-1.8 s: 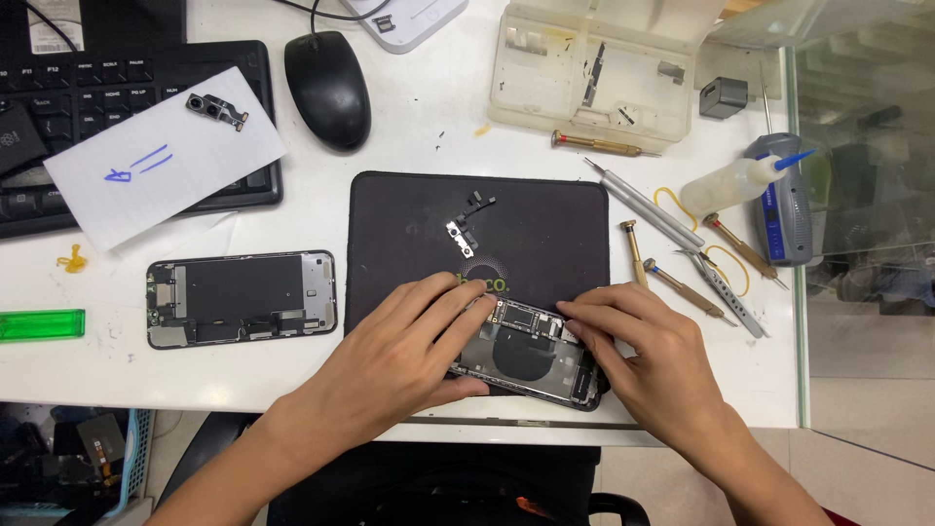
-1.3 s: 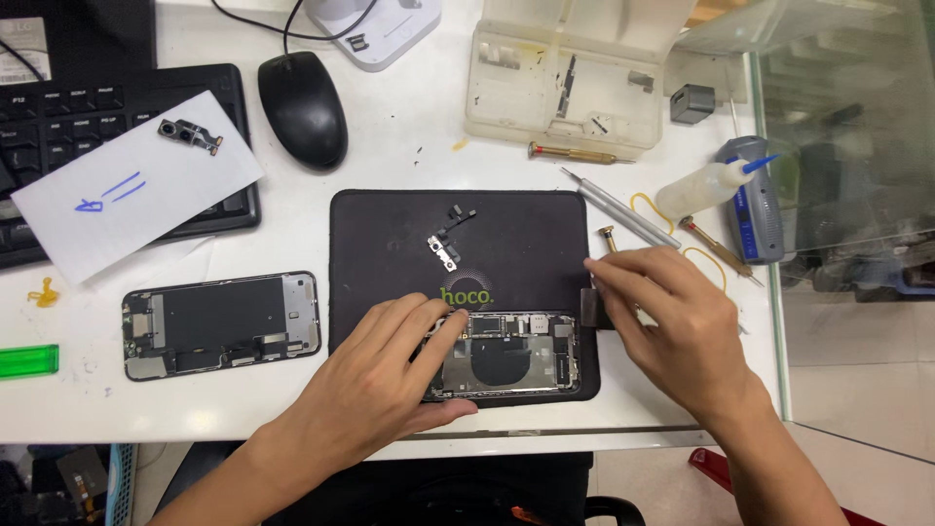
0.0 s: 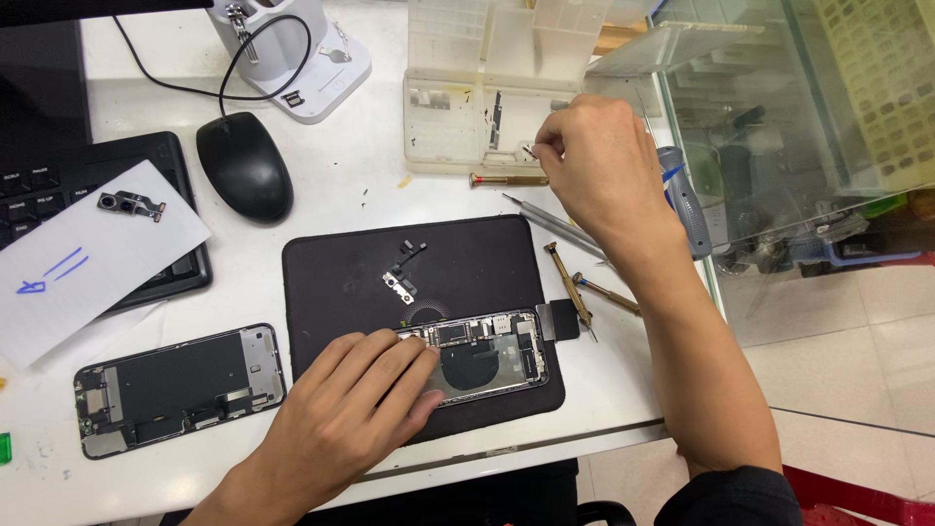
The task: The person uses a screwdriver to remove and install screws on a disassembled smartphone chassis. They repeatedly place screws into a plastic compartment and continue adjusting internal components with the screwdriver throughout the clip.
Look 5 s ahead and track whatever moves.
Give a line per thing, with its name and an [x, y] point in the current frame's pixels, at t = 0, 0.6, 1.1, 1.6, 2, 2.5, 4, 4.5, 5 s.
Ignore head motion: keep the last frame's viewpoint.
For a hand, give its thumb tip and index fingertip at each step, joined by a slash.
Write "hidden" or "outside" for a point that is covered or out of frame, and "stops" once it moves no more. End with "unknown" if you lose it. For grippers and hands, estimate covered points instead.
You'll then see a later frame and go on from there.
small metal bracket: [529, 152] [531, 151] [531, 153] [502, 261] [470, 386] [468, 398] [458, 418] [431, 328] [423, 321]
left hand: [435, 399]/[427, 353] [436, 396]/[427, 352] [433, 394]/[427, 349] [431, 389]/[422, 350] [457, 395]/[466, 381] [454, 397]/[465, 400] [449, 421]/[455, 422] [421, 422]/[394, 304] [420, 415]/[395, 310]
right hand: [543, 149]/[544, 144] [542, 151]/[545, 146] [547, 152]/[547, 155] [545, 171]/[553, 165] [468, 401]/[476, 383] [475, 414]/[480, 384] [489, 464]/[462, 420] [450, 354]/[441, 329] [437, 347]/[420, 318]

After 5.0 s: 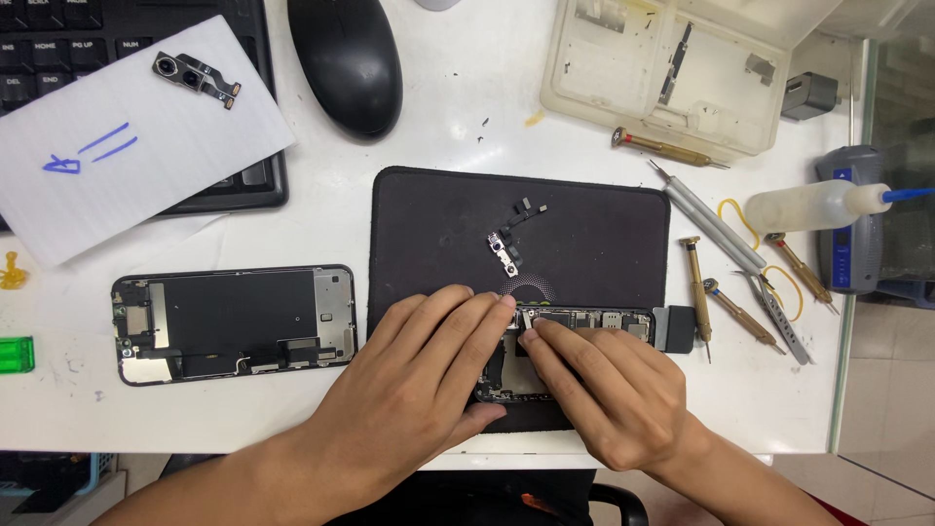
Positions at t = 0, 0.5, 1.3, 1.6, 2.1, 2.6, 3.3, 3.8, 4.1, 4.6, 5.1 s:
brass screwdriver with blue band: [742, 316] [742, 316] [742, 316] [742, 316] [742, 316] [742, 316] [742, 316] [723, 308] [740, 314] outside [846, 91]
left hand: [497, 422]/[503, 305] [498, 424]/[502, 309] [500, 422]/[515, 322] [500, 417]/[518, 331] [500, 417]/[519, 338] [498, 421]/[517, 335] [489, 413]/[511, 331] [495, 415]/[515, 339] [520, 448]/[556, 370] [604, 348]/[634, 277] [569, 321]/[588, 266]
right hand: [540, 359]/[531, 322] [538, 353]/[527, 327] [537, 352]/[530, 326] [557, 356]/[554, 335] [556, 360]/[554, 333] [659, 344]/[663, 321] [781, 332]/[789, 312] [753, 332]/[760, 309] [767, 340]/[774, 319] outside [848, 119]/outside

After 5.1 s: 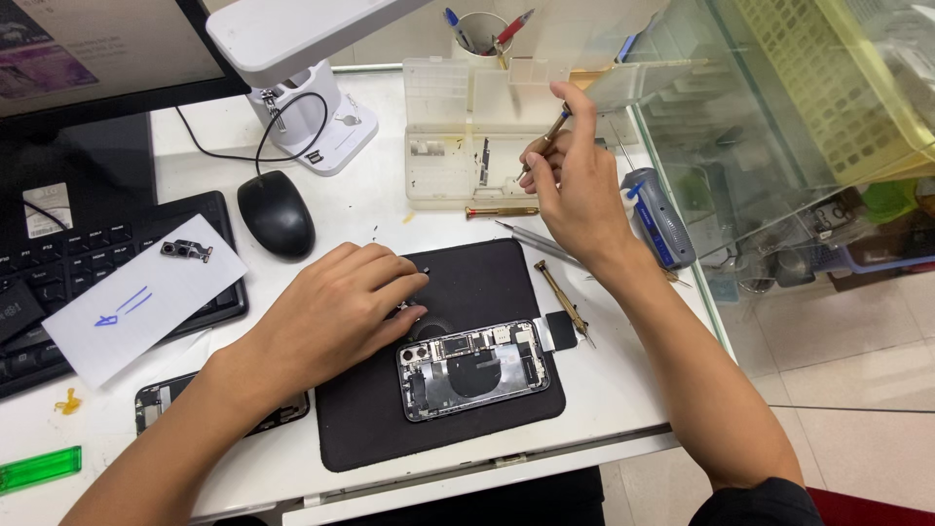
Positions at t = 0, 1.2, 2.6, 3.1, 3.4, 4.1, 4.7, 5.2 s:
brass screwdriver with blue band: [545, 142] [470, 280] [547, 145] [539, 149] [490, 210] [492, 233] stops
left hand: [417, 319]/[416, 282] [418, 303]/[410, 284] [417, 286]/[421, 267] [415, 282]/[419, 260] [418, 277]/[410, 248] [414, 276]/[414, 265] stops
right hand: [535, 155]/[556, 86] [463, 283]/[469, 274] [539, 151]/[545, 106] [542, 148]/[551, 99] [491, 214]/[506, 149] [491, 235]/[505, 169] [488, 238]/[498, 172] [483, 238]/[493, 176]

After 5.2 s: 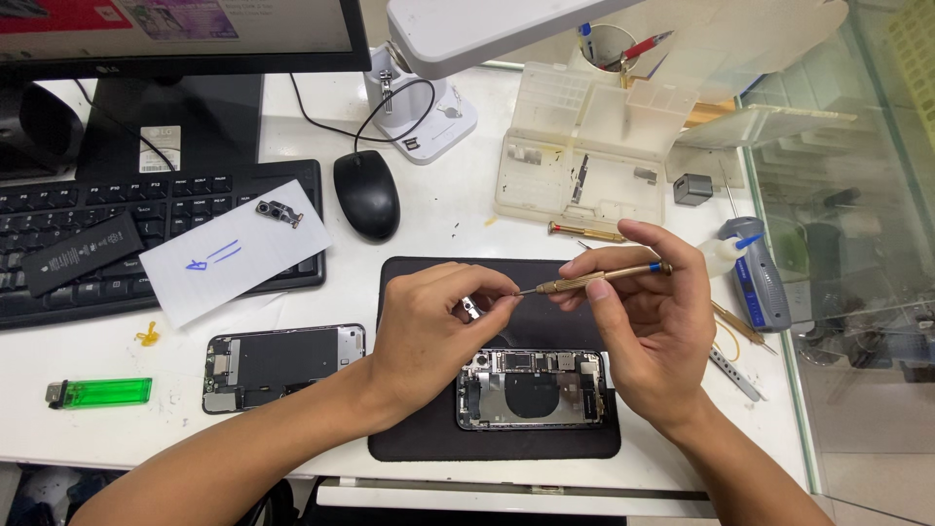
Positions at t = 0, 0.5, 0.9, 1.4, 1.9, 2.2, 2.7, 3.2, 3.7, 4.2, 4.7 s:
brass screwdriver with blue band: [595, 279] [590, 281] [591, 280] [588, 280] [599, 318] [553, 335] [540, 335] [535, 335] [517, 341] [510, 346] [510, 349]
left hand: [510, 302]/[513, 289] [512, 304]/[511, 293] [514, 305]/[510, 294] [515, 308]/[511, 298] [506, 404]/[500, 327] [503, 448]/[496, 362] stops
right hand: [596, 281]/[624, 222] [589, 283]/[617, 227] [586, 283]/[615, 229] [587, 281]/[614, 227] [590, 320]/[640, 266] [542, 338]/[559, 291] [532, 342]/[536, 291] [526, 344]/[530, 292] [527, 347]/[500, 312] [526, 355]/[498, 322] [527, 359]/[499, 325]

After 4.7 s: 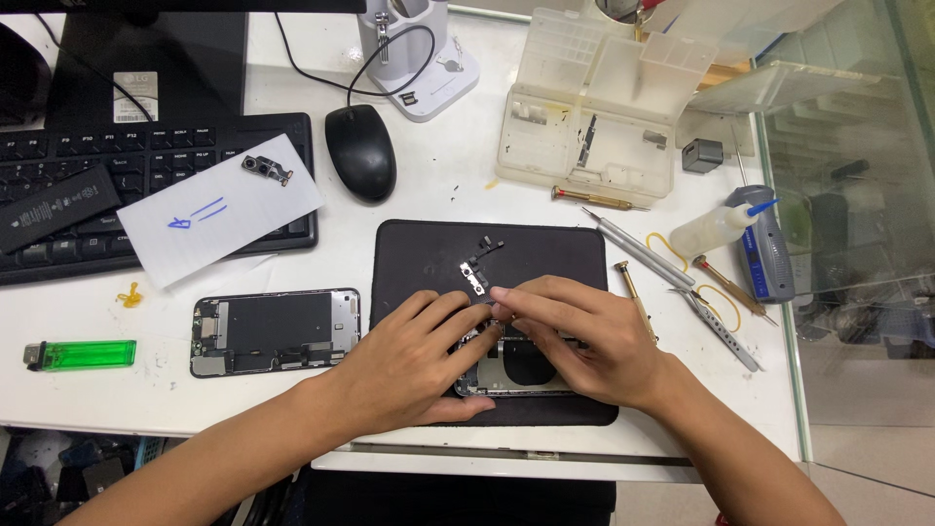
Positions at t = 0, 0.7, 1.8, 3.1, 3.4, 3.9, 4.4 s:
left hand: [488, 409]/[489, 329] [489, 410]/[488, 329] [489, 408]/[486, 325] [486, 404]/[479, 335] [486, 405]/[476, 338] [483, 413]/[480, 349] [481, 411]/[475, 348]
right hand: [521, 324]/[496, 288] [517, 319]/[502, 275] [505, 325]/[499, 286] [506, 321]/[484, 289] [505, 321]/[483, 284] [503, 322]/[491, 285] [503, 319]/[490, 261]

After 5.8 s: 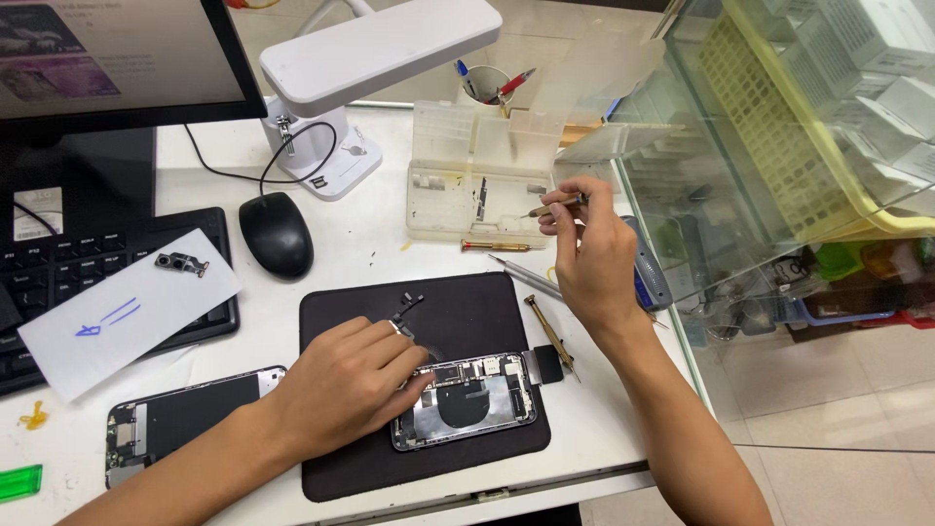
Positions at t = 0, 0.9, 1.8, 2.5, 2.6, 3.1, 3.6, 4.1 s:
brass screwdriver with blue band: [554, 206] [476, 305] [471, 314] [471, 328] [462, 338] [440, 347] [437, 348] [410, 370]
left hand: [424, 384]/[416, 361] [432, 334]/[425, 311] [429, 340]/[427, 330] [436, 446]/[426, 334] [431, 463]/[423, 337] [422, 451]/[413, 352] [421, 456]/[411, 355] [420, 449]/[422, 362]
right hand: [557, 206]/[564, 188] [487, 307]/[492, 265] [481, 319]/[483, 276] [480, 327]/[480, 284] [466, 340]/[460, 301] [449, 358]/[432, 316] [445, 358]/[424, 318] [445, 379]/[401, 359]

